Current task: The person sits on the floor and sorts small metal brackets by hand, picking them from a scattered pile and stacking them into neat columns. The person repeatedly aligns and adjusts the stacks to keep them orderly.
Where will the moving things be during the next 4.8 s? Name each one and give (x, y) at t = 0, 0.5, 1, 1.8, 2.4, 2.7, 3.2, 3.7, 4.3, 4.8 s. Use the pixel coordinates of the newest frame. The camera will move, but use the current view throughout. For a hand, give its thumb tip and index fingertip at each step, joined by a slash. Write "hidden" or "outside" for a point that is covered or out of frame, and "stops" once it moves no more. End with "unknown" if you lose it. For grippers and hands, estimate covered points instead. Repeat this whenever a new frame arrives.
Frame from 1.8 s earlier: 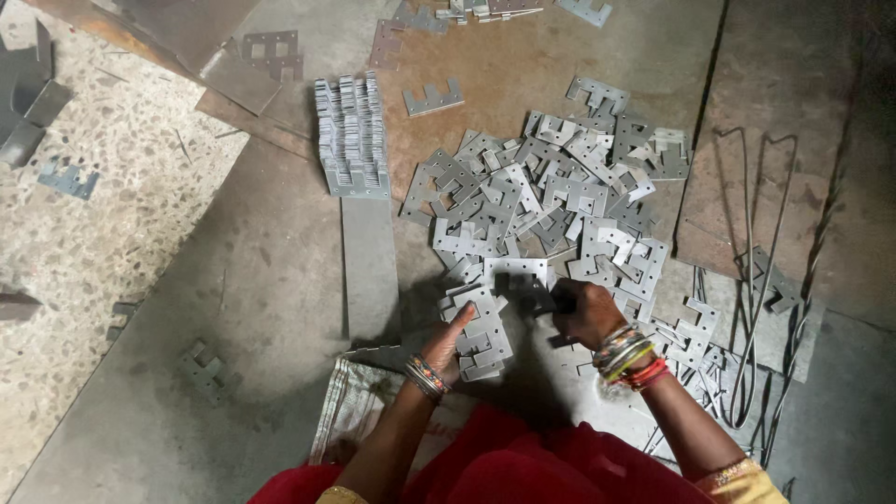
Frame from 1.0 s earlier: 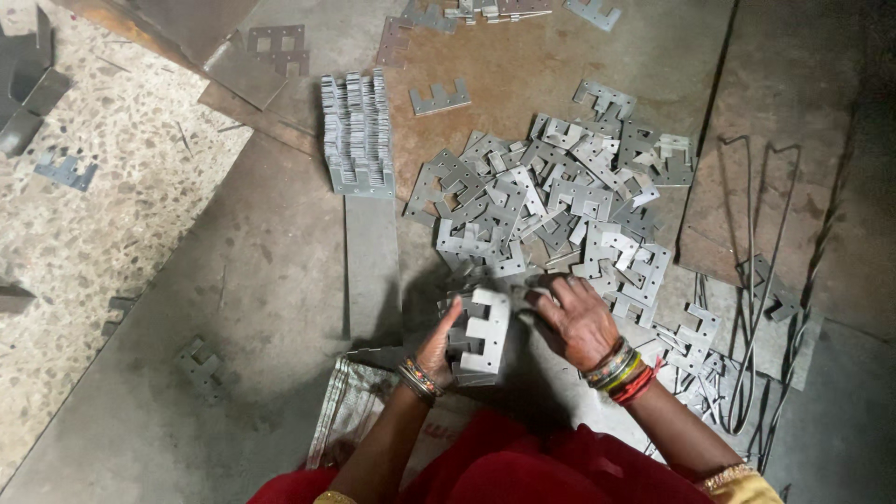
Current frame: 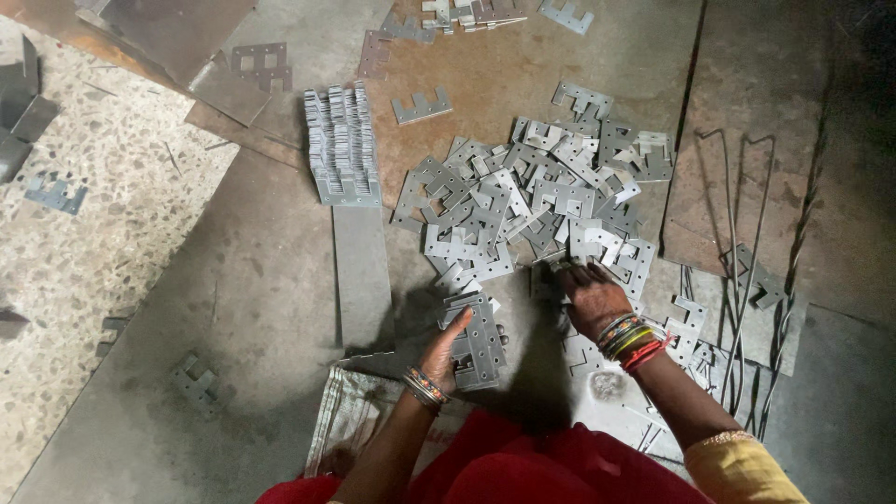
silver E-shaped bracket: (581, 357) (581, 357) (581, 357) (584, 343) (490, 331) hidden hidden hidden hidden hidden
left hand: (466, 309)/(487, 311) (474, 324)/(486, 317) (482, 327)/(490, 323) (482, 323)/(491, 320) (463, 309)/(489, 318) (479, 327)/(494, 325) (481, 326)/(496, 325) (491, 334)/(504, 339) (494, 325)/(506, 326) (478, 313)/(495, 321)
right hand: (567, 303)/(560, 270) (542, 308)/(535, 284) (573, 269)/(593, 254) (576, 331)/(602, 321) (550, 322)/(552, 307) (583, 254)/(602, 222) (571, 287)/(575, 263) (650, 284)/(660, 272) (625, 306)/(626, 284) (540, 348)/(568, 329)

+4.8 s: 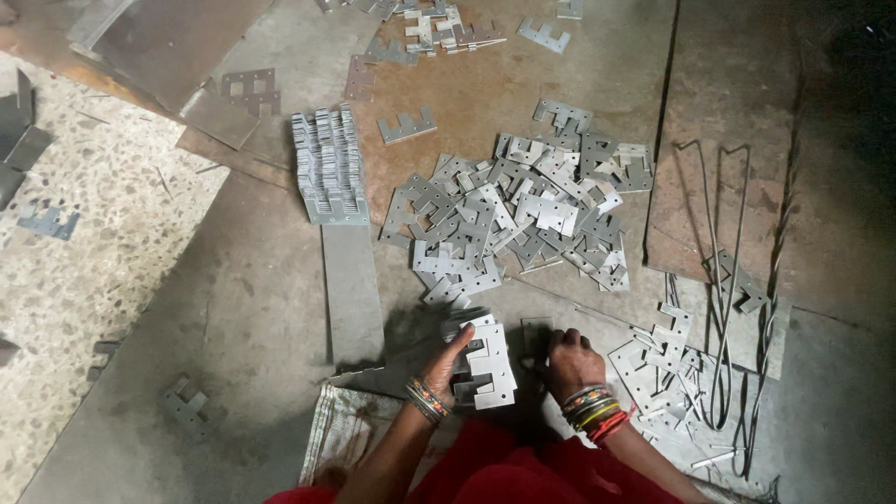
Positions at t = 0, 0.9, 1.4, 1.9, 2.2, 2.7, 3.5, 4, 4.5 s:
first bundle of E-shaped metal brackets: (482, 361) (465, 360) (473, 363) (468, 364) (464, 363) (455, 358) (457, 364) (448, 341) (351, 297)
gray E-shaped bracket: (536, 340) (554, 346) (531, 359) (507, 357) (503, 352) (458, 353) hidden hidden hidden
left hand: (469, 330)/(487, 338) (470, 349)/(484, 347) (484, 354)/(498, 355) (474, 348)/(490, 347) (469, 349)/(485, 347) (435, 321)/(464, 333) (449, 330)/(471, 339) (459, 324)/(473, 320) (345, 316)/(350, 268)
right hand: (532, 363)/(558, 342) (572, 351)/(568, 335) (550, 366)/(546, 355) (533, 365)/(521, 343) (527, 360)/(521, 343) (531, 360)/(509, 325) (543, 368)/(525, 344) (535, 323)/(533, 297) (416, 325)/(401, 274)

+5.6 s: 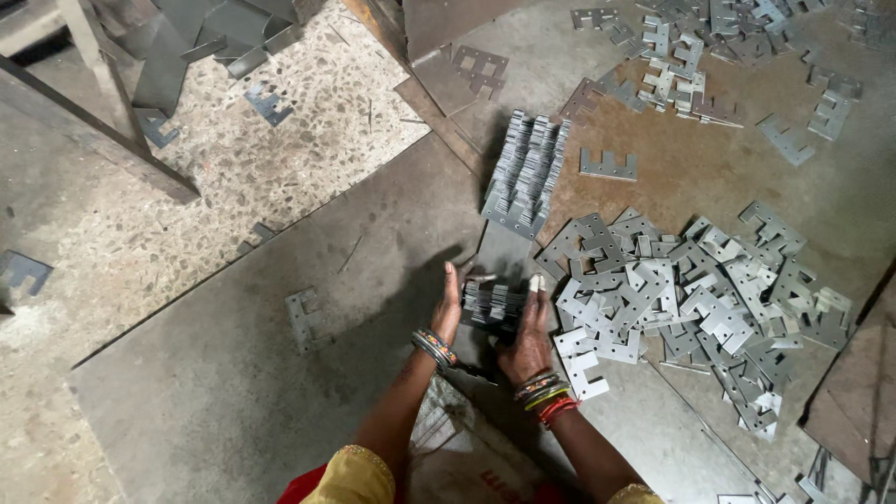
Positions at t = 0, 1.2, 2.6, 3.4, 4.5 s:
first bundle of E-shaped metal brackets: (494, 304) (513, 231) (506, 239) stops
left hand: (447, 264)/(471, 272) (471, 183)/(476, 181) (561, 321)/(559, 270) (501, 266)/(477, 210) (627, 311)/(606, 284)
right hand: (494, 344)/(530, 284) (514, 249)/(567, 203) (572, 284)/(597, 244) (627, 354)/(635, 325) (629, 384)/(649, 353)

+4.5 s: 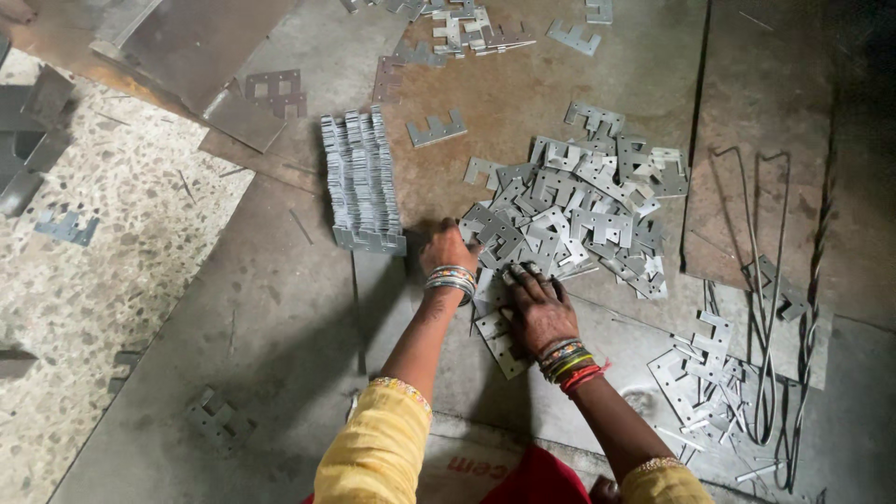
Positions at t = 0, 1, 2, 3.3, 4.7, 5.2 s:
second bundle of E-shaped metal brackets: hidden (472, 288) (486, 303) (480, 310) (448, 312) (448, 307)
gray E-shaped bracket: (501, 343) (501, 343) (501, 343) (501, 343) (526, 346) (462, 308)
left hand: (479, 248)/(452, 234) (466, 260)/(489, 266) (497, 297)/(489, 290) (464, 281)/(478, 293) (444, 277)/(461, 292) (427, 272)/(455, 280)
right hand: (503, 310)/(505, 276) (563, 314)/(552, 291) (607, 321)/(596, 295) (563, 310)/(549, 291) (516, 365)/(537, 353) (505, 250)/(512, 237)

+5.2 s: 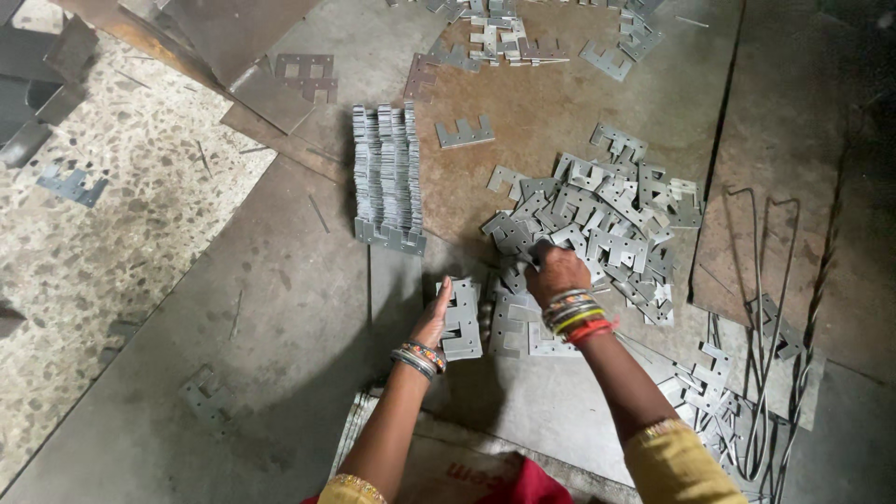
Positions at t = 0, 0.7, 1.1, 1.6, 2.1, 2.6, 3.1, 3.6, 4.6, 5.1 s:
gray E-shaped bracket: hidden (596, 245) (577, 271) (460, 311) hidden hidden hidden hidden hidden hidden
gray E-shaped bracket: hidden hidden hidden hidden hidden hidden (564, 283) (544, 269) (453, 307) hidden
left hand: (444, 281)/(467, 291) (441, 286)/(452, 288) (440, 282)/(457, 292) (452, 282)/(466, 288) (437, 275)/(465, 289) (428, 274)/(462, 284) (453, 290)/(455, 286) (423, 269)/(459, 278) (413, 271)/(455, 281) (431, 274)/(460, 285)
right hand: (526, 267)/(534, 254) (605, 248)/(601, 220) (596, 263)/(593, 244) (576, 248)/(578, 229) (527, 290)/(512, 262) (531, 291)/(521, 275) (572, 281)/(589, 264) (564, 286)/(570, 272) (557, 291)/(556, 276) (604, 310)/(604, 289)

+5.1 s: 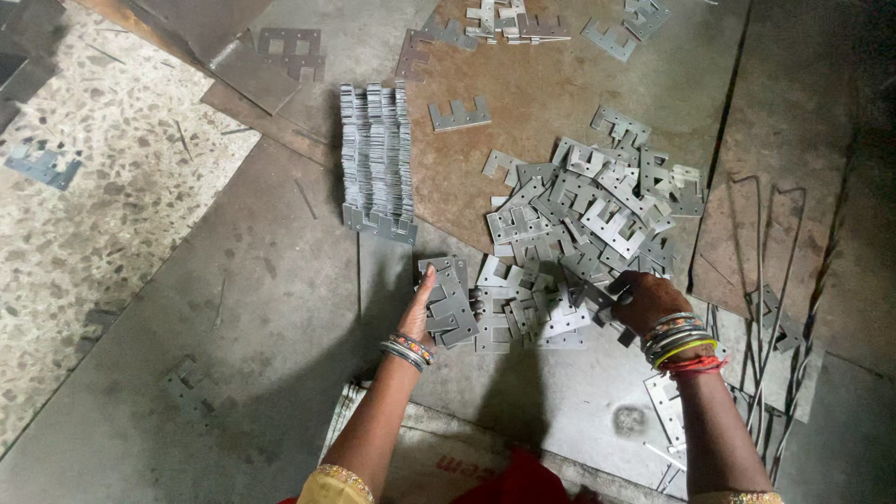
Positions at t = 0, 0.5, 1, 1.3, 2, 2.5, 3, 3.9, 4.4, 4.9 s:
silver E-shaped bracket: (557, 335) (557, 335) (557, 335) (557, 335) (557, 335) (557, 335) (557, 335) (557, 335) (557, 335) (544, 350)
left hand: (427, 268)/(457, 279) (438, 268)/(461, 277) (438, 268)/(468, 277) (460, 290)/(469, 286) (443, 274)/(450, 280) (434, 271)/(460, 274) (434, 268)/(454, 275) (430, 273)/(459, 276) (446, 282)/(455, 280) (438, 279)/(451, 274)
right hand: (605, 305)/(606, 283) (566, 319)/(557, 294) (561, 330)/(542, 297) (549, 299)/(547, 279) (507, 310)/(499, 293) (554, 321)/(536, 294) (546, 314)/(537, 293) (513, 273)/(506, 245) (530, 284)/(522, 265) (546, 365)/(554, 347)

